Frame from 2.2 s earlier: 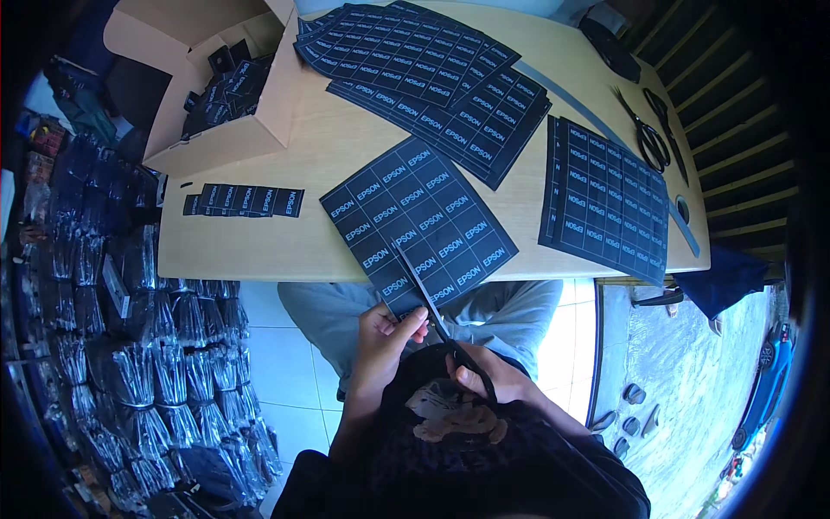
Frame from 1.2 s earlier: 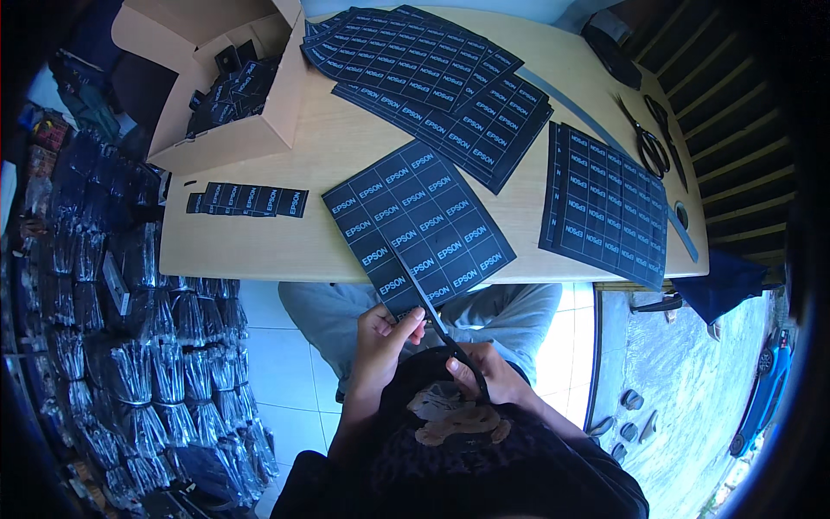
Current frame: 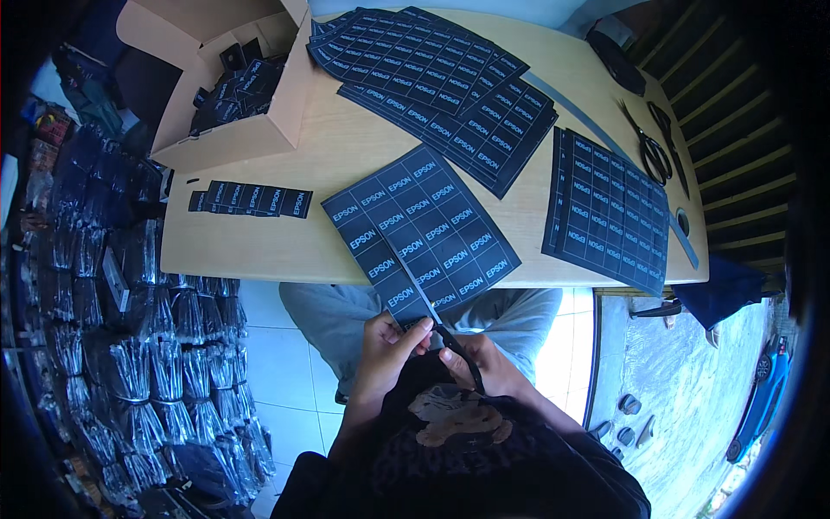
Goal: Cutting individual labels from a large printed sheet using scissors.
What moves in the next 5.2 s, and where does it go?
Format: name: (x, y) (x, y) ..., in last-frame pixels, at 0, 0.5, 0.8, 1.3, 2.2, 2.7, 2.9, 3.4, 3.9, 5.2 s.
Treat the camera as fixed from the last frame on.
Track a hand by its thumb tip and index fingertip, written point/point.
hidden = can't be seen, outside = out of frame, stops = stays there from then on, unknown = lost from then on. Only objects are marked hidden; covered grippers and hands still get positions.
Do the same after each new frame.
black-handled scissors: (437, 322) (435, 319) (432, 315) (431, 309) (430, 307) (426, 302) (426, 306) (419, 296) (412, 293) (393, 279)
black EPSON label sheet: (421, 234) (420, 235) (421, 236) (421, 238) (421, 238) (420, 239) (422, 243) (430, 250) (425, 255) (410, 245)
left hand: (427, 322)/(426, 324) (427, 325)/(426, 326) (431, 329)/(428, 329) (434, 331)/(431, 334) (432, 331)/(428, 336) (398, 292)/(401, 288) (393, 284)/(398, 286) (401, 298)/(404, 293) (396, 300)/(398, 294) (385, 283)/(386, 283)
right hand: (442, 356)/(436, 359) (450, 358)/(446, 361) (443, 352)/(429, 351) (441, 345)/(432, 349) (435, 333)/(431, 353) (436, 343)/(440, 345) (442, 345)/(437, 346) (433, 332)/(432, 344) (420, 328)/(416, 329) (398, 306)/(403, 330)

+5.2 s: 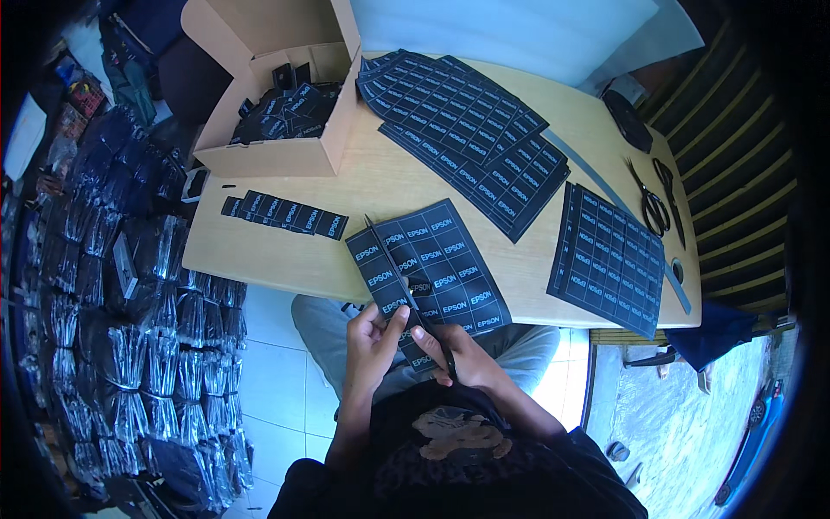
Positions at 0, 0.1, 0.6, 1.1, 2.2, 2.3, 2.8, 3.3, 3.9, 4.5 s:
black-handled scissors: (414, 305) (413, 304) (406, 294) (419, 295) (487, 306) (498, 314) (508, 384) (491, 390) (479, 375) (479, 376)
black EPSON label sheet: (429, 278) (428, 278) (447, 259) (447, 259) (447, 259) (447, 259) (447, 263) (451, 261) stops
black EPSON label strip: hidden hidden (380, 283) (322, 270) (293, 245) stops
left hand: (405, 308)/(405, 309) (404, 308)/(404, 308) (397, 300)/(398, 297) (325, 258)/(326, 259) (379, 301)/(357, 287) (408, 325)/(399, 320) (436, 321)/(439, 328) (446, 331)/(444, 327) (451, 326)/(451, 322) (448, 323)/(449, 325)
right hand: (417, 329)/(416, 353) (415, 328)/(415, 355) (410, 315)/(416, 349) (428, 313)/(436, 346) (498, 347)/(482, 363) (511, 360)/(489, 372) (522, 432)/(508, 422) (502, 429)/(495, 427) (489, 413)/(484, 414) (486, 413)/(481, 414)

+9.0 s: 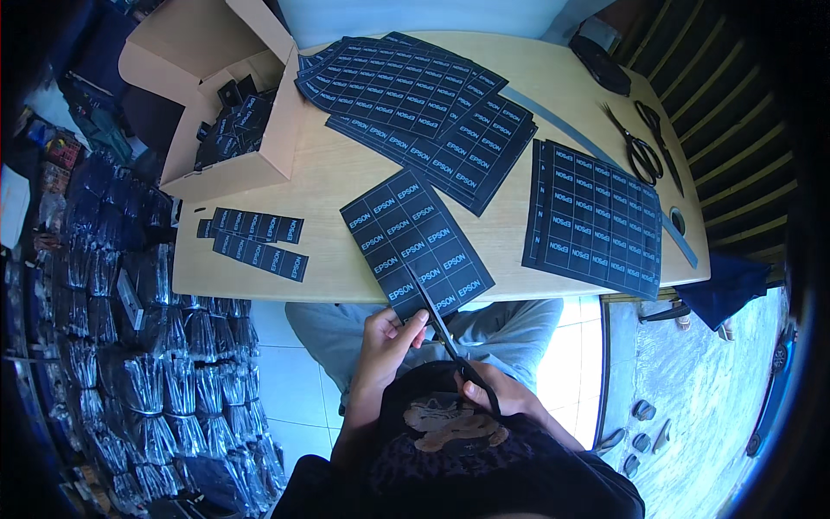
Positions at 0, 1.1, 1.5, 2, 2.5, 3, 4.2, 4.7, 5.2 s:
black-handled scissors: (451, 350) (446, 346) (445, 345) (443, 345) (437, 338) (433, 338) (432, 329) (431, 328) (427, 315)
black EPSON label sheet: (416, 244) (416, 249) (414, 248) (413, 248) (421, 257) (421, 257) (421, 260) stops
left hand: (424, 315)/(424, 323) (416, 307)/(418, 309) (414, 308)/(415, 311) (412, 303)/(414, 306) (417, 312)/(420, 315) (419, 310)/(422, 313) (420, 320)/(422, 322) (418, 323)/(422, 321) (425, 329)/(423, 333)
right hand: (465, 387)/(461, 387) (462, 381)/(461, 389) (456, 378)/(457, 389) (452, 382)/(451, 384) (458, 376)/(454, 384) (443, 373)/(446, 388) (434, 359)/(430, 369) (433, 355)/(434, 372) (429, 350)/(435, 366)

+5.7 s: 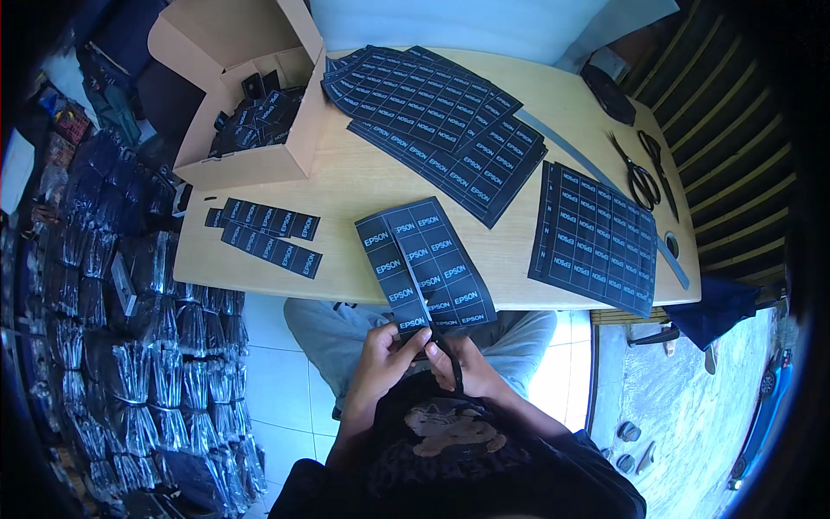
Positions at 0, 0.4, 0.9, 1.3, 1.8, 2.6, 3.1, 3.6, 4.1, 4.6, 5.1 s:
black-handled scissors: (428, 318) (428, 315) (425, 310) (423, 304) (422, 300) (417, 278) (425, 283) (438, 295) (459, 300) (461, 311) (453, 312)
black EPSON label sheet: (425, 267) (423, 267) (422, 268) (426, 270) (426, 268) (444, 251) stops
black EPSON label strip: hidden hidden hidden hidden hidden (394, 287) (370, 279) (327, 271) (224, 218) (247, 244) (261, 233)
left hand: (426, 332)/(421, 339) (426, 335)/(422, 339) (422, 334)/(418, 339) (428, 344)/(423, 348) (424, 343)/(421, 344) (415, 339)/(413, 342) (388, 320)/(391, 320) (330, 271)/(337, 273) (243, 221)/(236, 214) (248, 236)/(249, 232) (280, 229)/(252, 228)
right hand: (429, 346)/(436, 365) (429, 345)/(435, 368) (429, 344)/(426, 360) (430, 336)/(426, 353) (430, 327)/(424, 354) (422, 303)/(428, 339) (438, 310)/(438, 343) (453, 341)/(446, 357) (475, 350)/(459, 362) (469, 358)/(463, 379) (460, 350)/(450, 373)

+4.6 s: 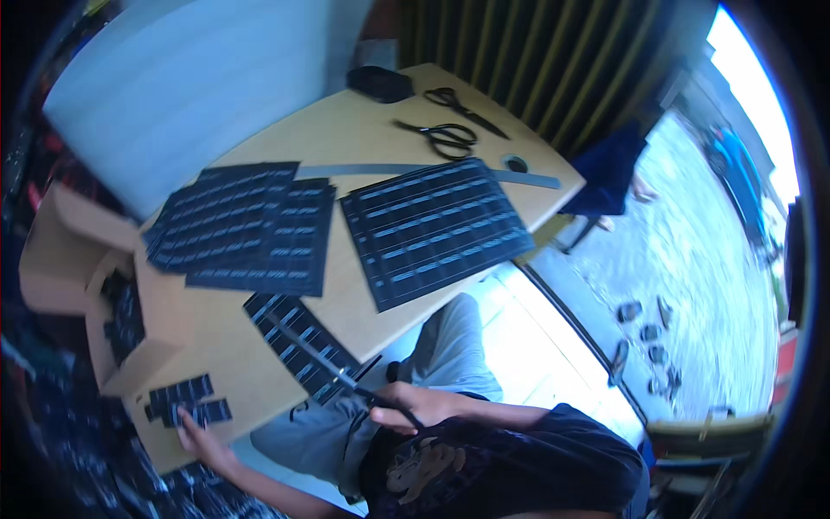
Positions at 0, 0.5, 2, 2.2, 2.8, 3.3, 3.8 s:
black-handled scissors: (345, 378) (342, 382) (442, 397) (444, 407) (426, 410) (422, 411) (413, 412)
left hand: (180, 412)/(181, 406) (198, 392)/(182, 402) (332, 384)/(344, 390) (334, 388)/(343, 389) (332, 383)/(339, 382) (343, 385)/(347, 384) (349, 388)/(346, 385)
right hand: (373, 412)/(394, 425) (364, 409)/(382, 425) (473, 437)/(470, 430) (471, 439)/(465, 431) (443, 439)/(442, 428) (440, 443)/(448, 436) (443, 447)/(448, 441)

